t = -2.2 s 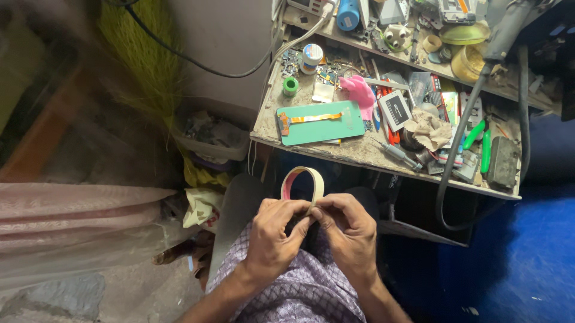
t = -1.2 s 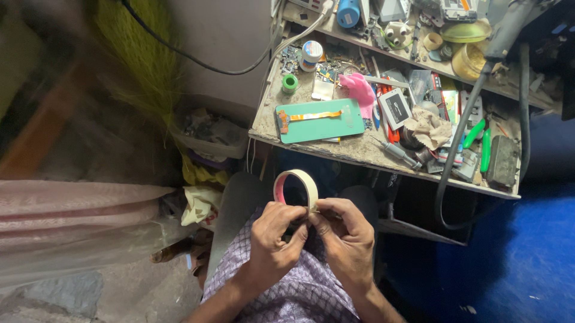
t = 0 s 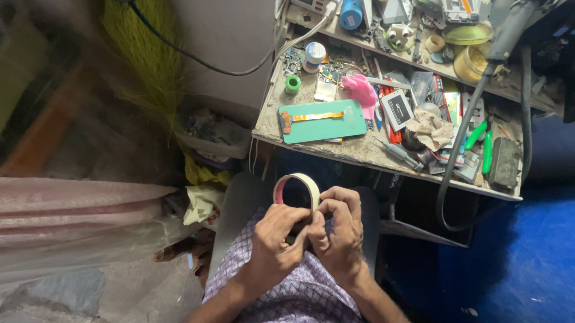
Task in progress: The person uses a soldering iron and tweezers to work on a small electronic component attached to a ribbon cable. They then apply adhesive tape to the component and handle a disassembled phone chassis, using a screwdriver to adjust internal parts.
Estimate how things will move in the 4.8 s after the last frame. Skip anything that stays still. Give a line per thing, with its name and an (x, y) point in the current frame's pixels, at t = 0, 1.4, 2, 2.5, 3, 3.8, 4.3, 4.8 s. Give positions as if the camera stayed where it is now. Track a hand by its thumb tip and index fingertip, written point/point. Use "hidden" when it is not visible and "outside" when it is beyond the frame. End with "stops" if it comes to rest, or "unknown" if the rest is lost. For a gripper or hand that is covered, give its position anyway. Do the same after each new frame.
masking tape roll: (296, 194) (291, 193) (295, 191) (297, 221) (304, 274) (313, 288) (311, 286) (311, 281)
strip of masking tape: hidden hidden hidden hidden (304, 240) (316, 261) (314, 255) (315, 252)
left hand: (309, 227)/(307, 214) (306, 218)/(306, 204) (305, 211)/(312, 198) (298, 199)/(296, 191) (305, 224)/(306, 225) (320, 243)/(315, 249) (321, 240)/(312, 244) (327, 232)/(318, 224)
right hand: (315, 212)/(320, 208) (310, 207)/(316, 203) (322, 219)/(344, 192) (303, 240)/(302, 237) (301, 271)/(303, 274) (455, 141)/(459, 141) (343, 246)/(343, 243) (313, 273)/(318, 289)

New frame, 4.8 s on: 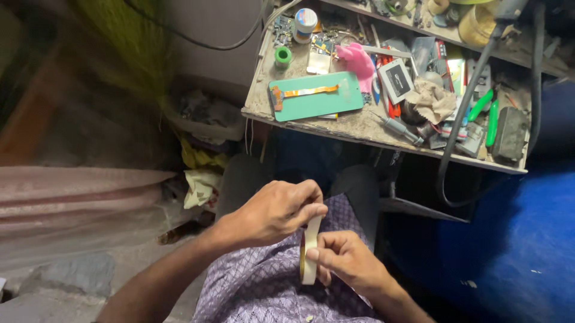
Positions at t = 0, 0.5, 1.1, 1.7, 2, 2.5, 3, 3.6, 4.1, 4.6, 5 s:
masking tape roll: (308, 258) (308, 204) (298, 191) (293, 191) (291, 186) (271, 157) (398, 24) outside outside outside outside
strip of masking tape: (313, 230) (330, 184) (336, 201) (329, 202) (333, 199) (339, 194) (408, 194) (437, 211) (420, 202) (426, 158) (373, 159)
left hand: (323, 210)/(315, 203) (306, 199)/(304, 174) (307, 215)/(308, 205) (310, 210)/(302, 203) (308, 211)/(299, 213) (285, 188)/(279, 177) (378, 79)/(382, 70) outside outside (395, 8)/outside (357, 162)/(359, 166)
right hand: (311, 251)/(316, 266) (320, 212)/(310, 220) (325, 217)/(330, 180) (317, 208)/(319, 200) (315, 206)/(317, 210) (342, 186)/(334, 189) (413, 204)/(411, 184) (446, 212)/(442, 192) (435, 207)/(424, 189) (472, 197)/(433, 155) (421, 204)/(381, 146)

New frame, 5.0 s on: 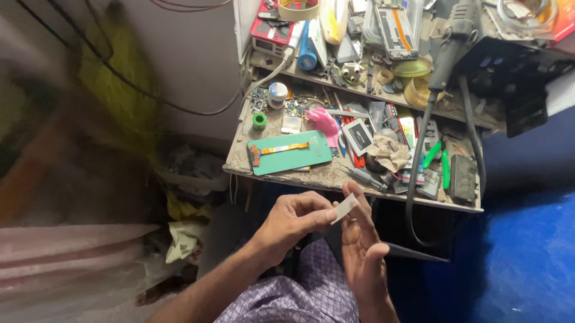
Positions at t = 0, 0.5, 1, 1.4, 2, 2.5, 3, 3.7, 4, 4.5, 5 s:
green phone display with ribbon cable: (289, 153) (289, 153) (289, 153) (289, 153) (289, 153) (289, 153) (289, 153) (289, 153) (289, 153) (289, 153) (266, 153)
strip of masking tape: (344, 208) (322, 221) (310, 223) (334, 223) (322, 197) (346, 173) (355, 171) (299, 210) (287, 231) (302, 180) (264, 105)
small scrap of masking tape: hidden hidden hidden (286, 209) (295, 230) (321, 190) stops
left hand: (331, 212)/(334, 215) (308, 220)/(304, 216) (305, 230)/(298, 225) (280, 211)/(283, 210) (292, 238)/(297, 226) (281, 228)/(282, 207) (277, 227)/(279, 212) (290, 219)/(288, 223) (277, 236)/(270, 233) (250, 199)/(243, 169) (250, 164)/(244, 152)
right hand: (389, 249)/(351, 196) (327, 237)/(338, 204) (309, 230)/(313, 220) (340, 231)/(333, 215) (306, 230)/(329, 186) (326, 191)/(352, 162) (345, 202)/(362, 163) (322, 205)/(319, 186) (301, 230)/(299, 207) (309, 200)/(307, 188) (282, 174)/(271, 108)

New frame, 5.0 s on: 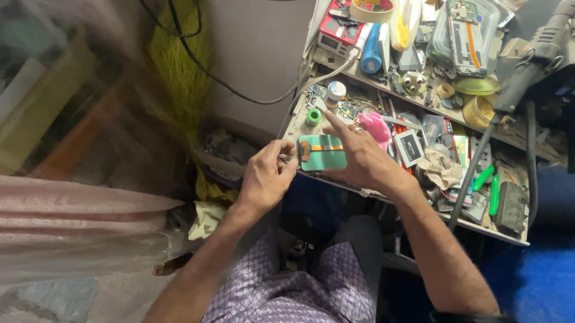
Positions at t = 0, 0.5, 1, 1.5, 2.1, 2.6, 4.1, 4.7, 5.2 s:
green phone display with ribbon cable: (334, 153) (335, 149) (328, 169) (323, 272) (318, 246) (338, 249) (337, 235) (337, 224) (339, 223)
strip of masking tape: (320, 104) (316, 99) (363, 86) (338, 186) (325, 242) (360, 216) (359, 229) (308, 242) (310, 238)
left hand: (295, 160)/(291, 147) (297, 154)/(294, 145) (299, 150)/(302, 151) (305, 233)/(310, 235) (296, 241)/(299, 238) (298, 247)/(304, 234) (302, 240)/(308, 239) (303, 237)/(311, 230) (306, 239)/(312, 232)
right hand: (324, 175)/(327, 108) (328, 173)/(325, 105) (323, 174)/(361, 101) (323, 232)/(337, 192) (340, 259)/(334, 250) (339, 246)/(362, 228) (363, 233)/(365, 231) (318, 245)/(314, 244) (317, 243)/(314, 242)

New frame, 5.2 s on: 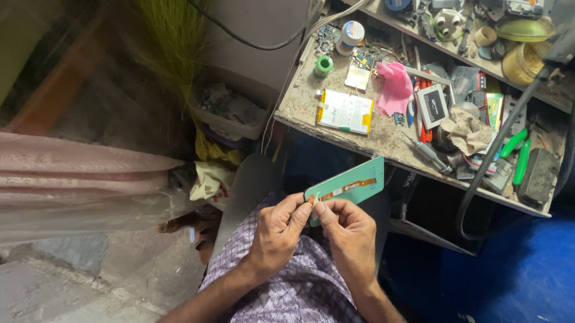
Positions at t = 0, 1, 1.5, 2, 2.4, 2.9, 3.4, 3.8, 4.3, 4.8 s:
green phone display with ribbon cable: (346, 188) (346, 191) (343, 191) (333, 176) (346, 178) (349, 180) (351, 172) (350, 169) (338, 173) (325, 187)
strip of masking tape: (314, 203) (315, 204) (310, 204) (299, 196) (305, 196) (307, 205) (319, 211) (320, 210) (319, 219) (312, 232)
left hand: (310, 204)/(316, 197) (312, 207)/(318, 200) (310, 201)/(312, 210) (290, 190)/(301, 195) (303, 199)/(312, 202) (300, 191)/(307, 195) (312, 200)/(313, 197) (311, 200)/(313, 197) (317, 198)/(319, 187) (311, 171)/(316, 181)
right hand: (321, 208)/(318, 206) (320, 206)/(320, 210) (314, 208)/(319, 210) (338, 213)/(348, 206) (313, 205)/(306, 205) (316, 214)/(309, 212) (328, 210)/(320, 207) (330, 213)/(322, 206) (332, 215)/(323, 207) (327, 226)/(318, 219)

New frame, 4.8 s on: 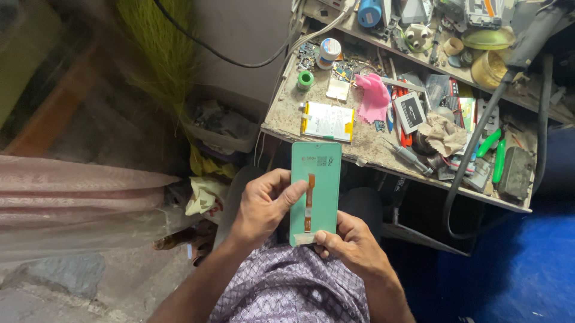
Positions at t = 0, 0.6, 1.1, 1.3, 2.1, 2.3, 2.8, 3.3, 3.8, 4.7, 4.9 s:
green phone display with ribbon cable: (314, 194) (317, 217) (319, 227) (318, 230) (316, 232) (317, 231) (319, 228) (320, 230) (317, 231) (316, 239) (315, 240)
strip of masking tape: (305, 239) (302, 260) (307, 270) (307, 274) (303, 270) (306, 266) (302, 258) (303, 260) (302, 261) (308, 282) (305, 279)
left hand: (299, 179)/(305, 188) (304, 203)/(311, 205) (304, 213)/(310, 213) (302, 214)/(308, 213) (306, 220)/(308, 218) (309, 221)/(311, 219) (312, 227)/(313, 220) (313, 228)/(313, 221) (313, 227)/(313, 221) (300, 201)/(308, 203) (299, 203)/(306, 200)
right hand: (319, 233)/(310, 226) (337, 200)/(330, 201) (348, 190)/(338, 192) (359, 187)/(340, 195) (351, 199)/(340, 197) (352, 201)/(343, 199) (353, 207)/(345, 204) (355, 205)/(346, 206) (352, 208)/(346, 204) (339, 212)/(329, 214) (338, 214)/(329, 217)

